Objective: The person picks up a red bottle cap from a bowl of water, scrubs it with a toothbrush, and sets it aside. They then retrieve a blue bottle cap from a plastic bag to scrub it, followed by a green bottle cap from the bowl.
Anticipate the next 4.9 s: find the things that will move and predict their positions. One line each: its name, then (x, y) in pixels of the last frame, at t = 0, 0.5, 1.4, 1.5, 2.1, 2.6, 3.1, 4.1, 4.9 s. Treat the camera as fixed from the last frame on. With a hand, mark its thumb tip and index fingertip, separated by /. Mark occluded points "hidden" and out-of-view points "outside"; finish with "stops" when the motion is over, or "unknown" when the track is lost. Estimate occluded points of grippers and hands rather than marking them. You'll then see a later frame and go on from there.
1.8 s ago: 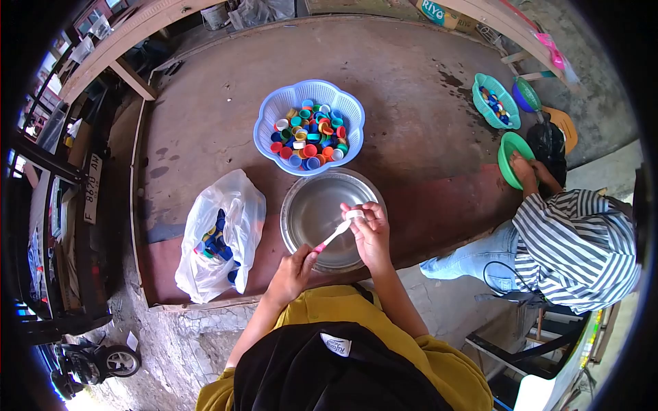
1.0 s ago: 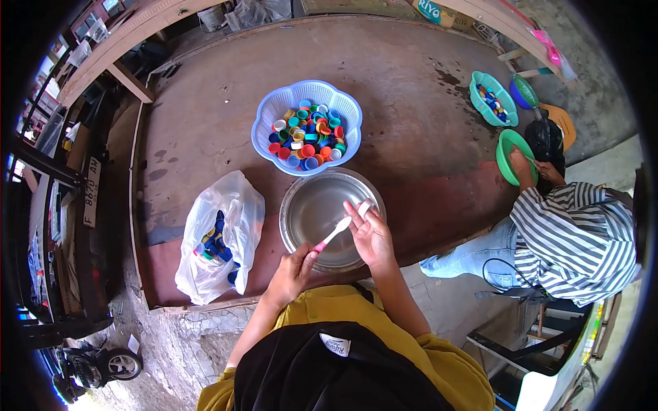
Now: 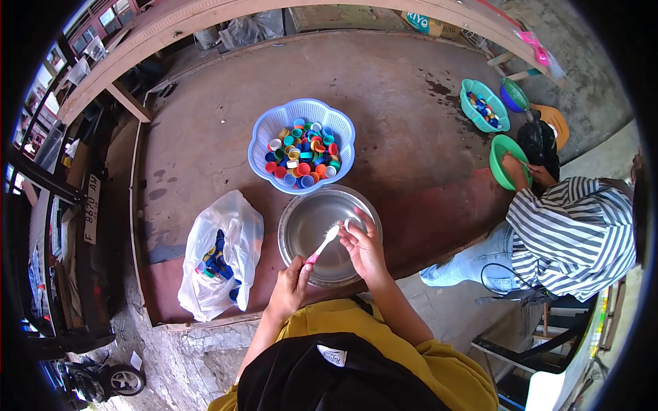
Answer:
pink and white toothbrush: (322, 248) (324, 244) (328, 249) (327, 249) (304, 224) (319, 220) (354, 212) (347, 241) (353, 239)
white bottle cap: (351, 224) (344, 227) (350, 230) (349, 231) (348, 237) (337, 246) (328, 241) (314, 238) (320, 236)
left hand: (310, 266)/(308, 271) (312, 260)/(310, 264) (314, 265)/(312, 266) (313, 265)/(311, 266) (313, 253)/(303, 252) (335, 260)/(322, 239) (329, 255)/(315, 229) (316, 250)/(309, 232) (324, 248)/(315, 230)
right hand: (352, 223)/(350, 211) (353, 229)/(347, 216) (354, 237)/(351, 219) (355, 236)/(350, 219) (359, 232)/(345, 224) (344, 235)/(335, 235) (353, 218)/(345, 211) (362, 254)/(359, 241) (368, 250)/(366, 240)

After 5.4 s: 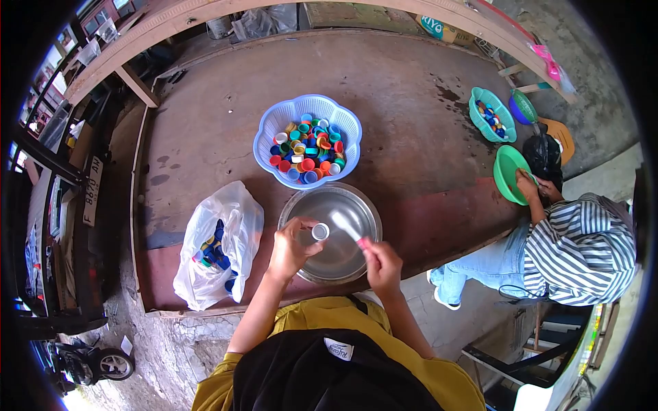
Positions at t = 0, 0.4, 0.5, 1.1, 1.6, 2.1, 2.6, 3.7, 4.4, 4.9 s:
pink and white toothbrush: (356, 236) (343, 238) (359, 231) (358, 231) (333, 246) (348, 256) (396, 249) (412, 251) (402, 251) (399, 247)
white bottle cap: (320, 231) (320, 232) (321, 230) (301, 145) (283, 126) stops
green bottle cap: hidden hidden hidden hidden hidden (209, 268) (319, 232) (335, 232) (349, 205) (340, 226)
left hand: (322, 244)/(314, 225) (322, 240)/(312, 223) (322, 239)/(311, 223) (322, 180)/(290, 140) (209, 272)/(200, 262) (215, 270)/(203, 263) (319, 243)/(317, 223) (336, 242)/(341, 204) (352, 218)/(353, 200) (342, 231)/(348, 209)
right hand: (361, 253)/(359, 243) (358, 251)/(357, 240) (360, 247)/(359, 236) (370, 246)/(370, 237) (343, 260)/(342, 248) (357, 270)/(358, 259) (404, 264)/(405, 253) (421, 262)/(422, 252) (410, 265)/(412, 253) (407, 262)/(410, 248)

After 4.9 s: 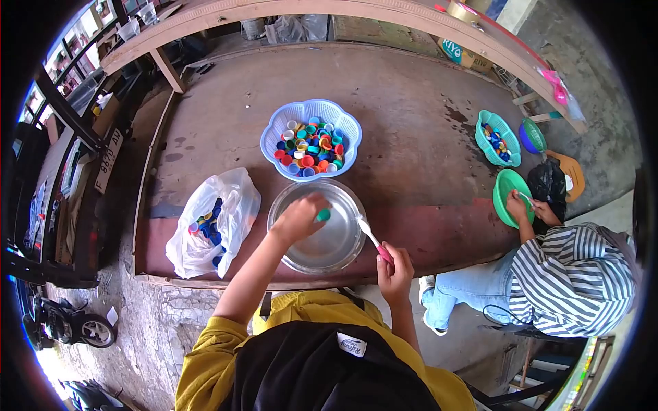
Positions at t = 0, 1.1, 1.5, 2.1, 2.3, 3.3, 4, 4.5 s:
pink and white toothbrush: (375, 241) (343, 228) (336, 236) (336, 239) (344, 231) (342, 229) (332, 230) (333, 226)
left hand: (325, 220)/(333, 200) (320, 235)/(299, 191) (320, 232)/(297, 191) (319, 229)/(306, 201) (317, 229)/(308, 206) (314, 224)/(315, 209) (310, 216)/(314, 203) (308, 213)/(316, 206)
right hand: (382, 257)/(386, 244) (351, 242)/(347, 227) (347, 252)/(343, 238) (347, 252)/(345, 239) (350, 250)/(349, 236) (352, 248)/(351, 234) (341, 249)/(339, 234) (340, 245)/(340, 230)

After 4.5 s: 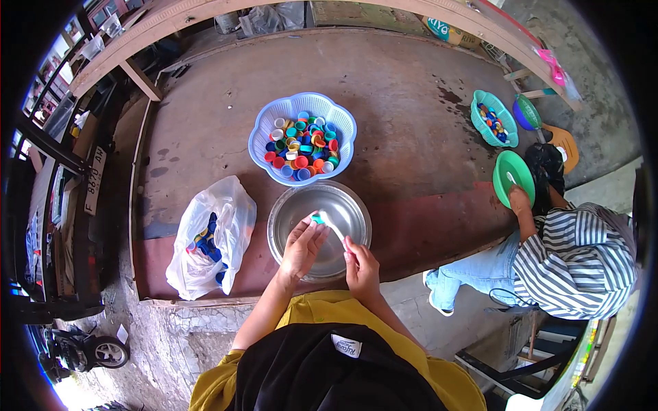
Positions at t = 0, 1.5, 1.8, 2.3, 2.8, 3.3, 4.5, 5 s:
pink and white toothbrush: (338, 234) (346, 232) (350, 231) (346, 233) (348, 240) (343, 251) (338, 234) (343, 229)
green bottle cap: (318, 219) (318, 219) (321, 222) (314, 232) (324, 243) (319, 241) (319, 225) (316, 230)
left hand: (310, 223)/(317, 213) (307, 221)/(322, 212) (310, 224)/(326, 215) (308, 226)/(322, 213) (327, 251)/(308, 209) (321, 248)/(295, 202) (322, 238)/(316, 219) (314, 239)/(314, 222)
right hand: (347, 254)/(346, 238) (355, 253)/(353, 238) (358, 252)/(357, 236) (357, 248)/(353, 233) (362, 255)/(359, 241) (361, 266)/(354, 252) (346, 256)/(343, 241) (356, 251)/(350, 233)

